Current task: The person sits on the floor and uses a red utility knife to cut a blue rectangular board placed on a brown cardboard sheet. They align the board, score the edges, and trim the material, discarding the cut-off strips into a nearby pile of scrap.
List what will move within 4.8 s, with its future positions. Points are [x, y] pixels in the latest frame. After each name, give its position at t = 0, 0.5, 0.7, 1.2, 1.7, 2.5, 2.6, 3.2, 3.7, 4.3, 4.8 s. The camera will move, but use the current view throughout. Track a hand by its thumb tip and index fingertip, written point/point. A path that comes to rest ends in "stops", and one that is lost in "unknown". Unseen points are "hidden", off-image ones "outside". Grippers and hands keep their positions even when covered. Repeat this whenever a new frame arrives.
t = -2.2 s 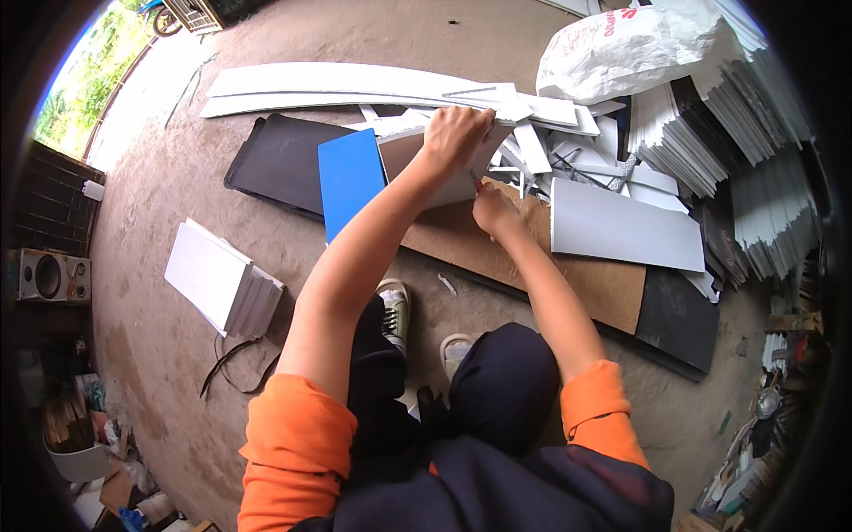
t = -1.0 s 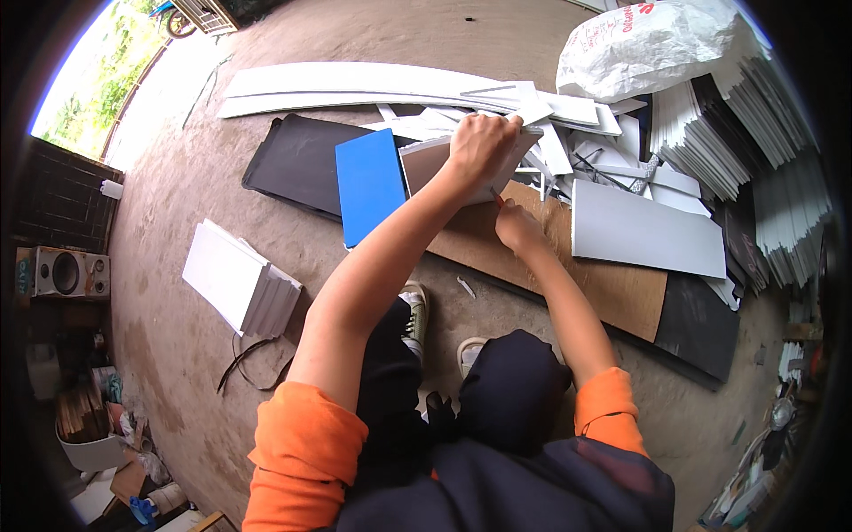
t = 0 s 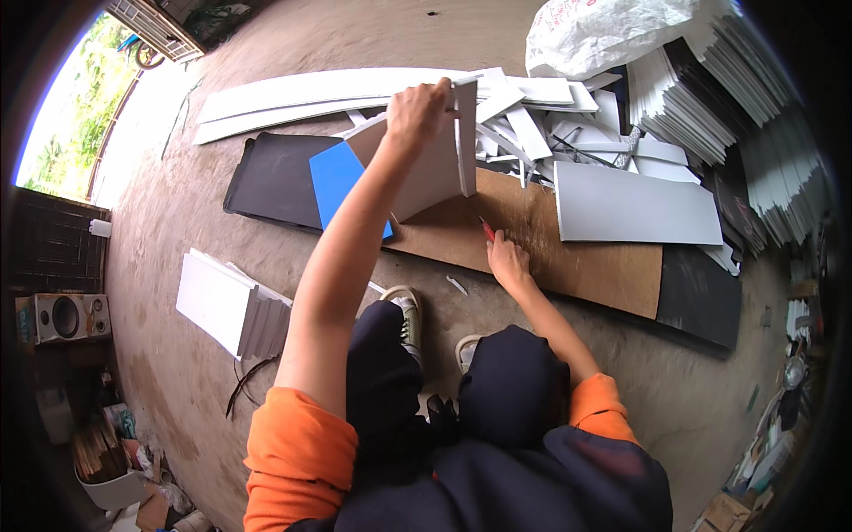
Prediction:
red utility knife: [487, 230] [511, 247] [511, 247] [511, 247] [511, 247] [511, 247] [499, 229] [598, 260] [656, 296] [562, 230] [556, 243]
white rectangular foam board: [415, 162] [346, 164] [304, 176] [204, 303] stops
long white foam board: [636, 207] [636, 207] [636, 207] [636, 207] [636, 207] [636, 207] [636, 207] [636, 207] [623, 239] [585, 215] [585, 215]
white foam strip: [466, 137] [424, 137] stops
left hand: [459, 115]/[441, 95] [311, 116]/[296, 123] [228, 203]/[231, 200] [227, 349]/[218, 343] [263, 297]/[237, 289] [452, 239]/[449, 225] [452, 237]/[450, 227] [537, 219]/[533, 204] [532, 234]/[513, 214] [428, 226]/[416, 207] [339, 245]/[339, 255]
right hand: [488, 243]/[501, 239] [505, 217]/[516, 209] [473, 182]/[483, 177] [240, 301]/[241, 274] [333, 278]/[323, 258] [526, 252]/[531, 233] [507, 249]/[515, 223] [591, 278]/[597, 272] [657, 295]/[659, 292] [564, 249]/[573, 229] [526, 233]/[532, 208]

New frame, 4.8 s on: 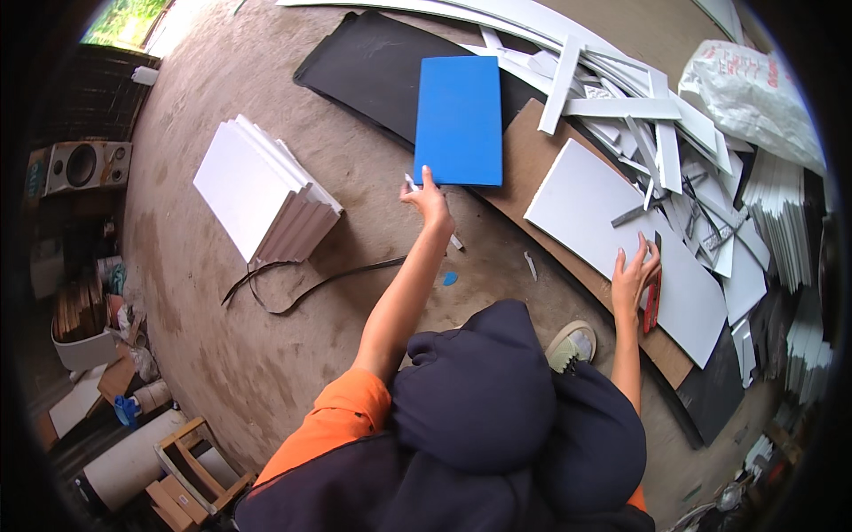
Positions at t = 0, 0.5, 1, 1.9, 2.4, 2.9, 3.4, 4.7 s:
red utility knife: [652, 286] [660, 273] [687, 328] stops
blue rectangular board: [459, 121] [580, 181] [614, 246] [603, 228] stops
thin grey foam strip: [643, 154] [643, 154] [643, 154] [643, 154] [656, 176] stops
left hand: [425, 167]/[417, 176] [488, 168]/[491, 159] [576, 176]/[570, 164] [555, 190]/[549, 157] [554, 191]/[549, 157] [560, 194]/[554, 150] [547, 202]/[551, 179] [532, 205]/[562, 183]
right hand: [624, 253]/[644, 234] [654, 284]/[674, 271] [669, 294]/[683, 286] [651, 199]/[677, 198] [708, 224]/[724, 235] [650, 271]/[676, 263] [654, 274]/[680, 262] [652, 269]/[671, 258]

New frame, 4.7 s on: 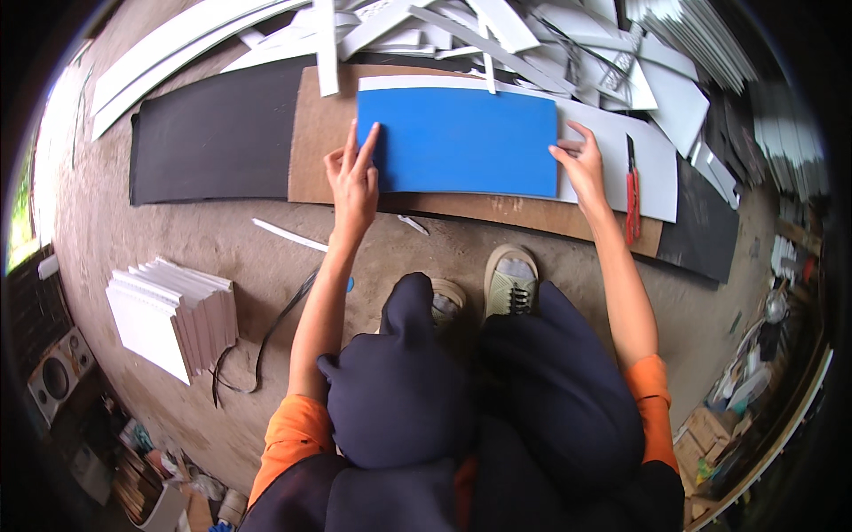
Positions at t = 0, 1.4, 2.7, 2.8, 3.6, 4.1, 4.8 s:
red utility knife: [632, 190] [632, 190] [590, 165] [591, 166] [557, 104] [557, 125] [563, 198]
left hand: [368, 171]/[380, 131] [480, 203]/[503, 135] [529, 195]/[538, 128] [529, 195]/[537, 128] unknown
right hand: [551, 149]/[568, 124] [546, 153]/[557, 123] [585, 168]/[575, 172] [585, 169]/[576, 169] [557, 132]/[561, 92] [561, 146]/[557, 122] [559, 234]/[569, 195]

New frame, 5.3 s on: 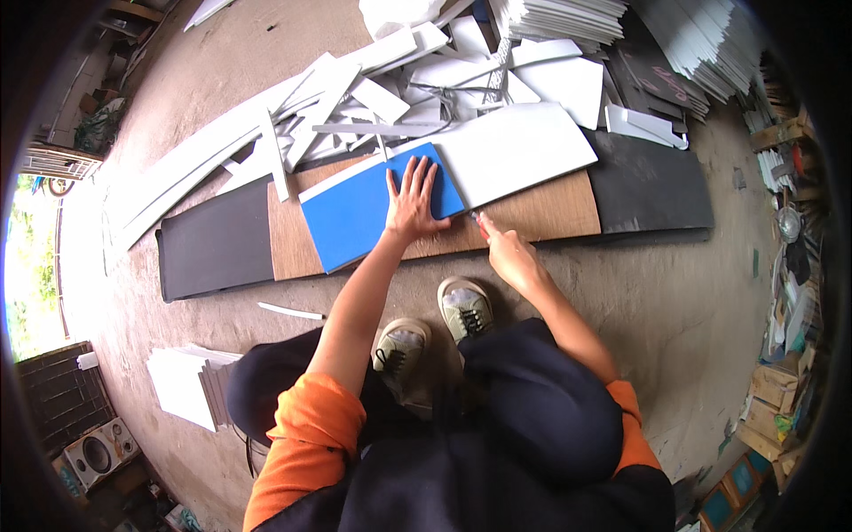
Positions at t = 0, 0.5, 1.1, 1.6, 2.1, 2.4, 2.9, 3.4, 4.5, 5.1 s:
red utility knife: [482, 226] [438, 144] [435, 141] [454, 179] [476, 217] [486, 163] [487, 162] [510, 168] stops
blue rectangular board: [379, 207] [381, 208] [382, 208] [379, 207] [382, 200] [360, 213] [289, 190] [279, 191] stops
long white foam board: [506, 154] [506, 154] [506, 154] [506, 154] [506, 154] [506, 154] [506, 154] [459, 162] [481, 163] [480, 162]
left hand: [447, 221]/[433, 165] [451, 225]/[436, 167] [453, 223]/[435, 168] [451, 221]/[435, 165] [450, 214]/[434, 160] [466, 183]/[441, 153] [352, 185]/[356, 162] [436, 177]/[407, 138] [469, 141]/[471, 117] [469, 141]/[471, 118]
right hand: [496, 237]/[487, 204] [451, 167]/[447, 138] [445, 166]/[444, 140] [465, 193]/[459, 177] [493, 238]/[482, 215] [498, 182]/[508, 153] [480, 176]/[484, 155] [514, 183]/[508, 184] [517, 196]/[526, 198] [517, 197]/[527, 198]

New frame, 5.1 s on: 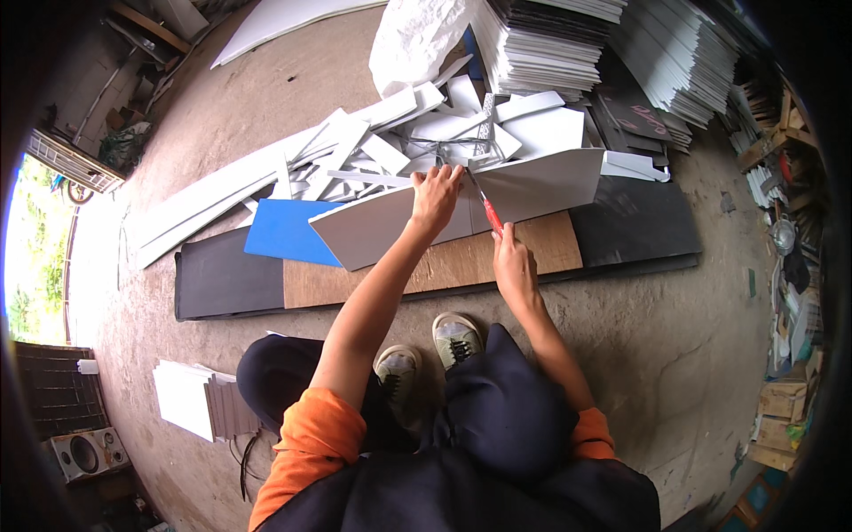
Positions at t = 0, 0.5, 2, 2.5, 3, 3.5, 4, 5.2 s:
red utility knife: [490, 213] [485, 211] [486, 258] [493, 252] [498, 266] [523, 207] [520, 218] [520, 218]
blue rectangular board: [289, 231] [289, 231] [289, 231] [289, 231] [294, 233] [304, 209] [395, 233] [383, 231]
long white foam board: [463, 205] [464, 206] [398, 227] [396, 211] [394, 219] [394, 219] [403, 188] [383, 210]
left hand: [457, 189]/[458, 168] [458, 189]/[460, 172] [472, 191]/[465, 176] [375, 255]/[347, 228] [307, 249]/[299, 259] [263, 218]/[261, 213] [364, 191]/[355, 180] [324, 243]/[305, 228]
right hand: [497, 234]/[507, 235] [493, 235]/[502, 234] [491, 278]/[497, 274] [497, 269]/[504, 266] [513, 274]/[516, 275] [527, 224]/[534, 218] [474, 224]/[481, 208] [448, 231]/[460, 218]

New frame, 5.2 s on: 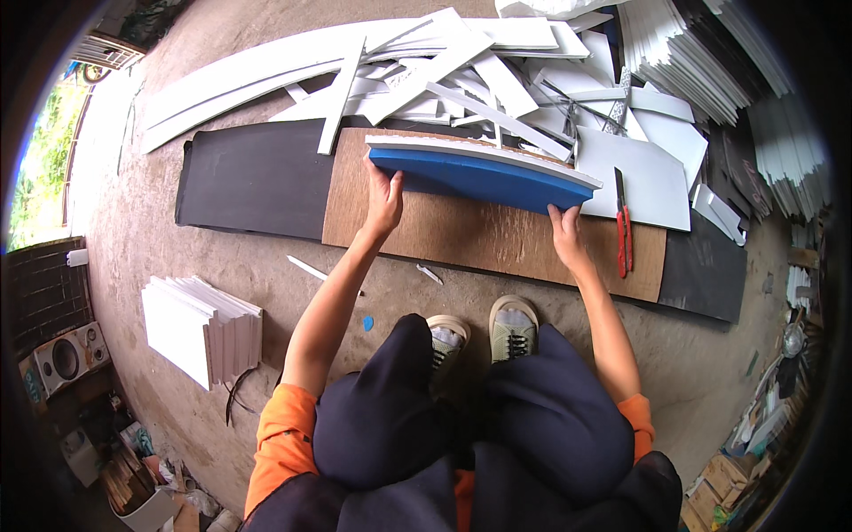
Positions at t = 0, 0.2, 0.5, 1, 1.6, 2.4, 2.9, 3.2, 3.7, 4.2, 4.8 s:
blue rectangular board: [479, 181] [483, 181] [474, 191] [446, 195] [492, 220] [452, 198] [449, 195] [449, 199] [451, 201] [449, 195] [437, 182]
long white foam board: [482, 152] [485, 151] [478, 165] [530, 155] [505, 130] [503, 189] [503, 169] [504, 166] [503, 166] [491, 170] [476, 177]
left hand: [397, 173]/[375, 145] [398, 172]/[373, 145] [395, 189]/[363, 163] [451, 147]/[449, 89] [434, 188]/[385, 128] [423, 179]/[392, 149] [425, 178]/[395, 147] [439, 226]/[400, 179] [443, 282]/[415, 220] [462, 279]/[470, 212] [474, 252]/[451, 196]
right hand: [550, 207]/[565, 196] [549, 209]/[567, 197] [547, 213]/[557, 208] [576, 189]/[618, 142] [543, 167]/[559, 136] [484, 203]/[501, 170] [486, 205]/[501, 166] [487, 203]/[502, 166] [487, 201]/[501, 163] [475, 200]/[497, 160] [577, 205]/[599, 189]

